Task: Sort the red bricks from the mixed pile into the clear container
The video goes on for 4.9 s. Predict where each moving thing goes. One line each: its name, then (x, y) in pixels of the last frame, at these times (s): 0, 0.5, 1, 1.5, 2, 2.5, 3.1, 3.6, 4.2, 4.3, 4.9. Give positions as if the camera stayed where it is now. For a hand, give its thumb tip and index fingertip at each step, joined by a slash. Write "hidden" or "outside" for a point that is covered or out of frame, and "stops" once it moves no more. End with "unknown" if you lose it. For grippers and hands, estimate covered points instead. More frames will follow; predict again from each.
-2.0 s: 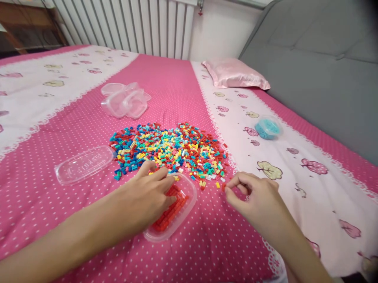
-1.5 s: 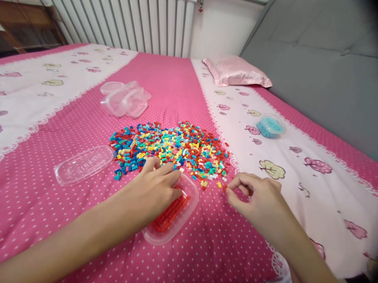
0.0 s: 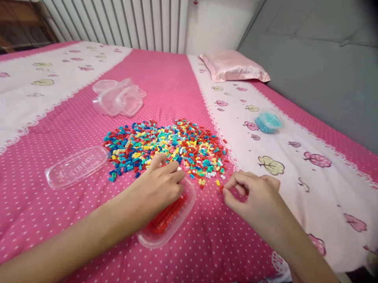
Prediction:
small red brick: (221, 189) (222, 189) (222, 189) (221, 189) (221, 189) (221, 189) (221, 189) (220, 190) (203, 204) (204, 201) (206, 192)
left hand: (180, 184)/(171, 193) (181, 187)/(172, 194) (182, 188)/(171, 195) (179, 185)/(172, 193) (180, 189)/(172, 195) (180, 192)/(168, 198) (181, 197)/(174, 199) (180, 190)/(172, 195) (99, 234)/(121, 222) (107, 230)/(130, 220) (181, 201)/(174, 205)
right hand: (230, 191)/(230, 198) (231, 191)/(231, 198) (231, 191)/(231, 198) (230, 191)/(230, 197) (230, 192)/(230, 198) (231, 192)/(230, 198) (230, 193)/(230, 198) (229, 192)/(229, 198) (211, 208)/(212, 215) (211, 206)/(208, 206) (215, 195)/(206, 193)

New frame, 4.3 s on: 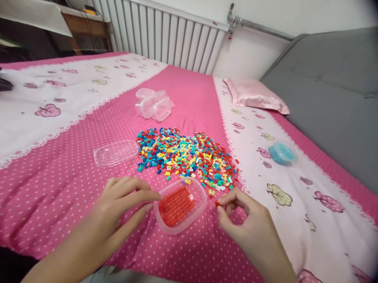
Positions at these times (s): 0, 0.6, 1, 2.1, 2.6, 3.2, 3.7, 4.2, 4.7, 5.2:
small red brick: (217, 204) (220, 196) (206, 191) (206, 193) (206, 193) (206, 194) hidden hidden hidden hidden
left hand: (147, 201)/(161, 200) (194, 201)/(188, 202) (191, 196)/(186, 197) (187, 198)/(185, 197) (187, 196)/(184, 196) (191, 195)/(185, 198) (155, 196)/(162, 174) (177, 249)/(171, 186) (176, 235)/(174, 186) (180, 240)/(175, 186)
right hand: (223, 208)/(220, 208) (227, 200)/(220, 197) (213, 196)/(207, 194) (211, 197)/(207, 196) (213, 198)/(208, 197) (213, 199)/(207, 198) (198, 189)/(191, 188) (197, 194)/(188, 187) (197, 192)/(188, 188) (199, 194)/(191, 189)

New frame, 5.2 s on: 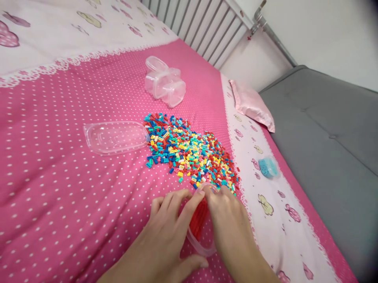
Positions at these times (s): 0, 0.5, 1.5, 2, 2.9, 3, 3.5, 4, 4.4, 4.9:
clear container holding red bricks: (201, 219) (202, 219) (206, 215) (207, 215) (199, 214) (198, 211) (199, 207) stops
left hand: (196, 252)/(205, 195) (201, 255)/(208, 194) (202, 247)/(208, 191) (202, 246)/(209, 190) (223, 192)/(225, 195) (222, 193)/(223, 198) (220, 192)/(218, 195) (220, 189)/(216, 191) (218, 189)/(215, 190) (216, 188)/(212, 190)
right hand: (214, 201)/(203, 194) (214, 200)/(205, 201) (217, 196)/(214, 198) (218, 194)/(214, 198) (228, 196)/(225, 195) (233, 197)/(229, 192) (239, 199)/(234, 191) (239, 199)/(234, 193) (239, 201)/(233, 196) (237, 201)/(230, 197)

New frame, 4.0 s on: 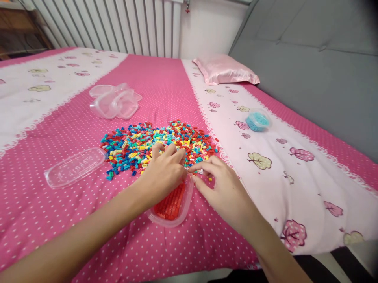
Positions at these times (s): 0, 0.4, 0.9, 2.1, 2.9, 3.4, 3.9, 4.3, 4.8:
clear container holding red bricks: (171, 199) (171, 198) (171, 197) (157, 209) (151, 222) (155, 222) (158, 214) (157, 211) (154, 210)
left hand: (184, 173)/(182, 177) (184, 174)/(181, 177) (183, 174)/(177, 178) (150, 232)/(133, 184) (128, 243)/(130, 182) (129, 245)/(127, 191) (134, 240)/(132, 190) (136, 236)/(134, 187) (134, 235)/(135, 187)
right hand: (195, 176)/(188, 172) (196, 177)/(188, 176) (194, 178)/(185, 178) (186, 195)/(182, 205) (180, 169)/(173, 167) (178, 167)/(173, 165) (181, 166)/(171, 164) (166, 165)/(162, 166) (163, 167)/(164, 169)

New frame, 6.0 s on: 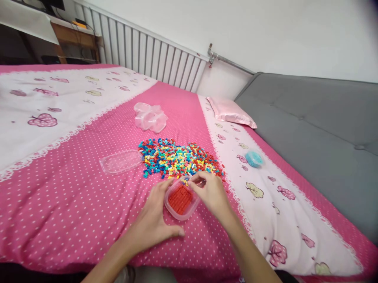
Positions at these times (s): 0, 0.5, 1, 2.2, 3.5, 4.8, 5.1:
left hand: (182, 220)/(173, 179) (191, 182)/(191, 183) (193, 178)/(190, 182) (192, 178)/(190, 181) stops
right hand: (187, 182)/(189, 184) (194, 179)/(195, 184) (203, 183)/(200, 177) (204, 184)/(200, 179) (203, 187)/(199, 180) stops

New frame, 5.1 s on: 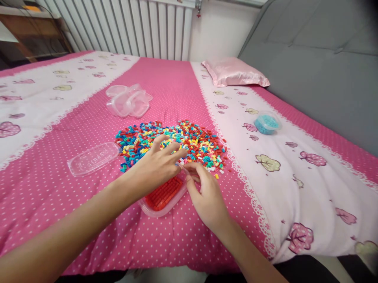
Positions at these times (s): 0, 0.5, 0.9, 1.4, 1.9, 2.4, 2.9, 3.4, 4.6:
clear container holding red bricks: (164, 193) (165, 192) (163, 190) (160, 194) (160, 194) (160, 194) (160, 194) (162, 199) (163, 203)
small red brick: hidden hidden hidden hidden hidden (189, 148) (186, 151) (164, 167) hidden
left hand: (177, 169)/(174, 172) (177, 169)/(174, 172) (166, 163)/(165, 167) (134, 147)/(141, 150) (157, 135)/(159, 138) (159, 137)/(163, 140) (164, 163)/(173, 161) (162, 171)/(163, 174) (151, 178)/(144, 185)
right hand: (187, 177)/(181, 169) (187, 176)/(181, 169) (189, 172)/(184, 167) (189, 177)/(183, 173) (200, 153)/(196, 151) (194, 148)/(189, 147) (190, 150)/(186, 152) (169, 170)/(162, 171) (170, 176)/(167, 182)

